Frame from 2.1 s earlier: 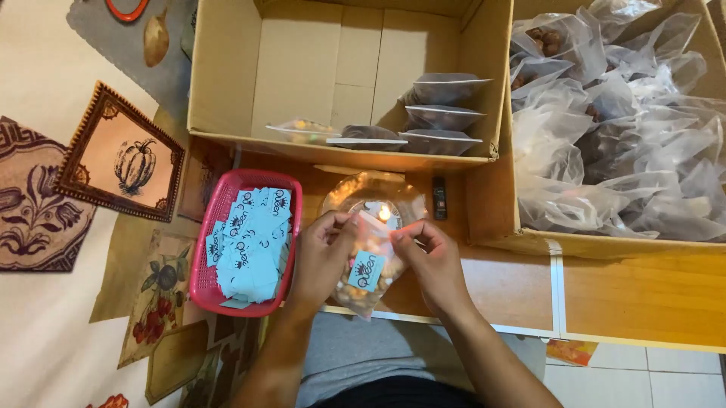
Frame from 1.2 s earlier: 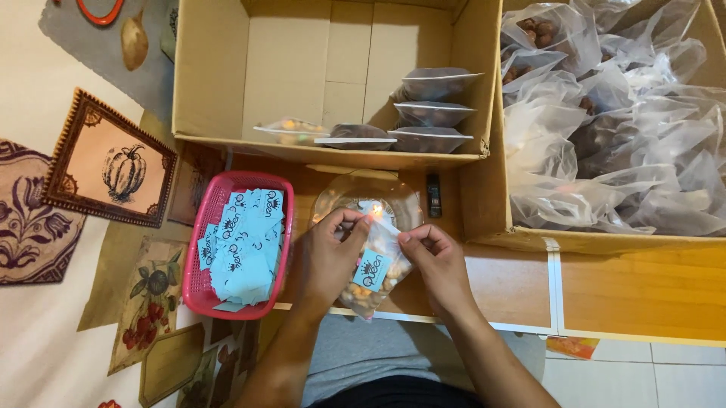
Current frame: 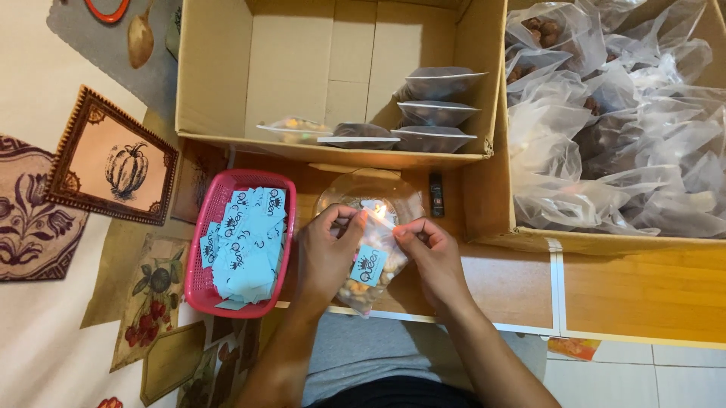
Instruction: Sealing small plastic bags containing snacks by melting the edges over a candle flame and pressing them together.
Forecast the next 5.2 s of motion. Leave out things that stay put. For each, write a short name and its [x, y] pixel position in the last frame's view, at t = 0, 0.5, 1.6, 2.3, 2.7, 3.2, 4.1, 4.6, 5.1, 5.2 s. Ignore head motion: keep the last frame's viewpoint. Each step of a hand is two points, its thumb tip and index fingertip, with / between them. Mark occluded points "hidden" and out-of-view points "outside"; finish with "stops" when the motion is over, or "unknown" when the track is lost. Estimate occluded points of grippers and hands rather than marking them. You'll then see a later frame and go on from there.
clear bag of colorful snacks with blue label: [370, 262] [382, 270] [368, 270] [397, 332] [404, 344] [409, 339] [410, 342] [417, 343] stops
left hand: [361, 218]/[363, 225] [379, 227]/[379, 238] [352, 228]/[356, 226] [374, 306]/[376, 303] [401, 324]/[400, 321] [392, 338]/[390, 336] [398, 336]/[336, 253] [410, 345]/[406, 343] [415, 338]/[423, 334] [414, 342]/[415, 338]
right hand: [395, 230]/[394, 236] [408, 238]/[406, 244] [395, 241]/[396, 242] [425, 308]/[428, 309] [430, 320]/[430, 320] [429, 339]/[426, 330] [432, 345]/[427, 340] [433, 348]/[429, 340] [428, 347]/[424, 341] [429, 349]/[422, 341]

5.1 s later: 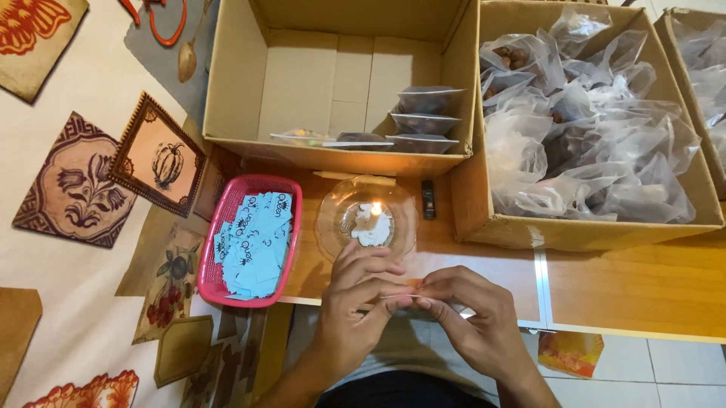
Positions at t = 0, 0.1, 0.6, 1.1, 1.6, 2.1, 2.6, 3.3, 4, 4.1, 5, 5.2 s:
clear bag of colorful snacks with blue label: [408, 297] [410, 296] [396, 296] [402, 294] [391, 282] [385, 278] [399, 253] [393, 243] [397, 240] [395, 241] [398, 271] [409, 276]
left hand: [408, 295]/[414, 290] [407, 298]/[408, 294] [385, 284]/[381, 298] [401, 292]/[401, 288] [370, 273]/[380, 268] [359, 248]/[364, 256] [363, 230]/[364, 245] [352, 219]/[357, 232] [356, 217]/[360, 230] [353, 218]/[358, 232] [369, 257]/[374, 253] [385, 272]/[385, 265]
right hand: [419, 301]/[416, 299] [419, 301]/[414, 299] [413, 298]/[410, 294] [406, 293]/[406, 286] [414, 280]/[416, 279] [416, 249]/[411, 250] [418, 208]/[414, 213] [408, 200]/[405, 206] [413, 196]/[409, 201] [409, 197]/[404, 203] [434, 245]/[431, 250] [451, 270]/[443, 279]

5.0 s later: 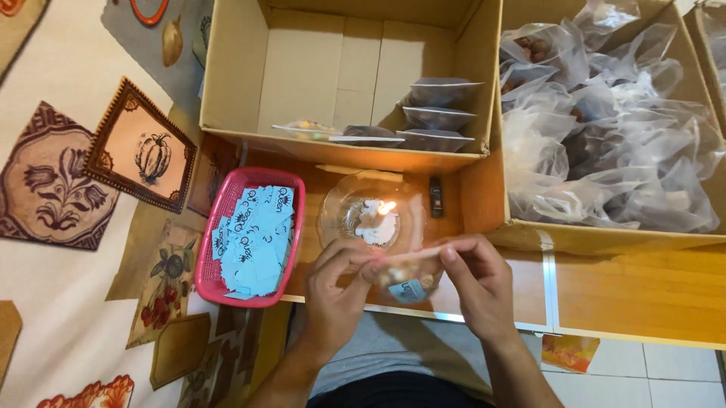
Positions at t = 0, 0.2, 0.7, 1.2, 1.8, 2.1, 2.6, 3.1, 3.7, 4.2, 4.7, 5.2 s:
clear bag of colorful snacks with blue label: [408, 278] [423, 287] [419, 303] [413, 300] [411, 302] [412, 296] [411, 294] [420, 292] [407, 267] [403, 249] [399, 247] [393, 255]
left hand: [379, 264]/[383, 259] [397, 284]/[398, 276] [403, 295]/[400, 293] [415, 308]/[408, 299] [408, 297]/[408, 301] [406, 297]/[395, 304] [375, 293]/[379, 305] [379, 286]/[384, 290] [377, 250]/[376, 265] [373, 239]/[369, 250] [363, 229]/[366, 239] [355, 245]/[353, 255]
right hand: [446, 251]/[443, 255] [467, 282]/[458, 291] [412, 312]/[417, 271] [412, 305]/[409, 294] [421, 303]/[422, 293] [431, 300]/[438, 293] [457, 291]/[455, 293] [459, 258]/[456, 257] [419, 227]/[415, 231] [415, 203]/[409, 218] [405, 197]/[399, 207] [395, 206]/[389, 216]

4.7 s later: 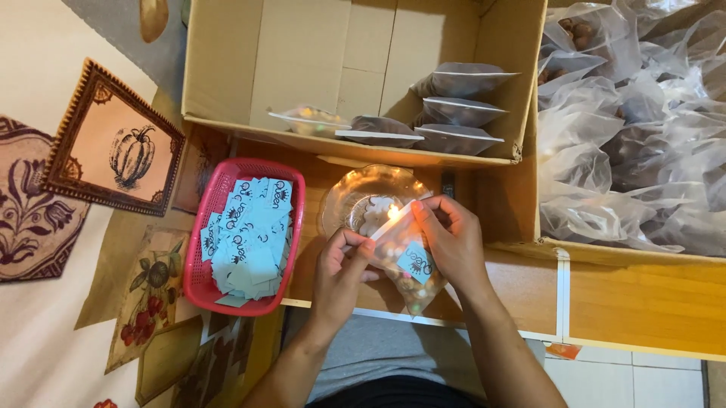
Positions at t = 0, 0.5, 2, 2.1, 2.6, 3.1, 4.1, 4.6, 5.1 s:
clear bag of colorful snacks with blue label: [410, 258] [403, 268] [411, 255] [408, 259] [403, 293] [415, 342] [412, 338] [420, 330] [419, 310]
left hand: [371, 239]/[373, 247] [362, 257]/[358, 266] [363, 238]/[367, 247] [360, 241]/[365, 251] [379, 283]/[379, 265] [411, 333]/[417, 322] [409, 333]/[417, 326] [418, 310]/[410, 309] [379, 294]/[370, 301]
right hand: [419, 203]/[411, 213] [407, 214]/[399, 223] [419, 203]/[412, 212] [417, 205]/[409, 213] [415, 236]/[409, 250] [427, 329]/[427, 314] [436, 321]/[428, 313] [441, 303]/[435, 301] [446, 283]/[437, 282]

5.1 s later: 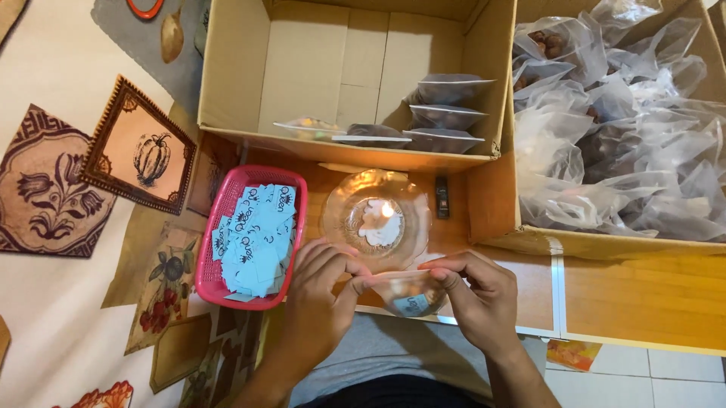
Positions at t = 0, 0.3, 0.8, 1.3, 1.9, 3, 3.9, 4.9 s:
clear bag of colorful snacks with blue label: [410, 292] [394, 293] [384, 270] [389, 263] [388, 261] [395, 263] [397, 300] [414, 323]
left hand: [371, 276]/[364, 284] [363, 254]/[370, 250] [366, 226]/[373, 228] [374, 218]/[380, 223] [370, 214]/[373, 218] [383, 219]/[384, 227] [378, 269]/[379, 269] [419, 318]/[380, 264]
right hand: [434, 268]/[427, 268] [422, 252]/[418, 260] [420, 234]/[417, 238] [427, 227]/[424, 232] [424, 225]/[420, 232] [432, 227]/[427, 234] [434, 276]/[431, 277] [427, 314]/[425, 310]

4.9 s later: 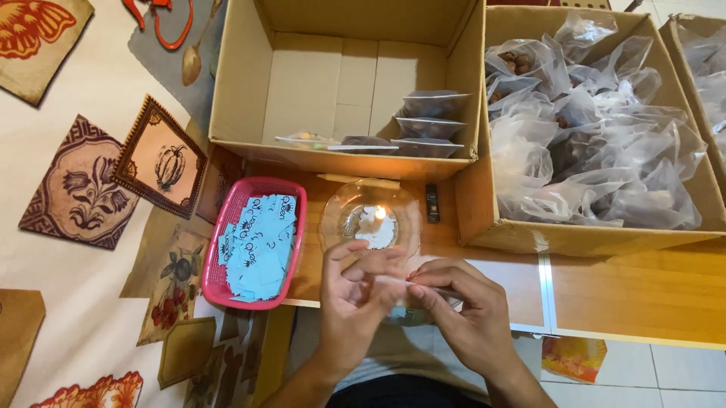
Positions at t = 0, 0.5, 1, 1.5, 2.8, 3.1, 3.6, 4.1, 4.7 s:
clear bag of colorful snacks with blue label: [402, 297] [402, 301] [394, 292] [413, 288] [284, 70] [298, 99] [311, 112] [309, 112] [325, 110]
left hand: [405, 291]/[370, 246] [332, 260]/[362, 259] [374, 282]/[381, 286] [404, 302]/[400, 251] [253, 57]/[266, 43] [278, 92]/[283, 89] [285, 104]/[291, 107] [289, 107]/[289, 103] [425, 183]/[423, 194]
right hand: [413, 290]/[411, 287] [416, 291]/[413, 290] [409, 296]/[413, 293] [437, 274]/[444, 282] [291, 38]/[298, 47] [315, 78]/[320, 85] [335, 110]/[339, 109] [338, 108]/[343, 110] [469, 173]/[470, 184]

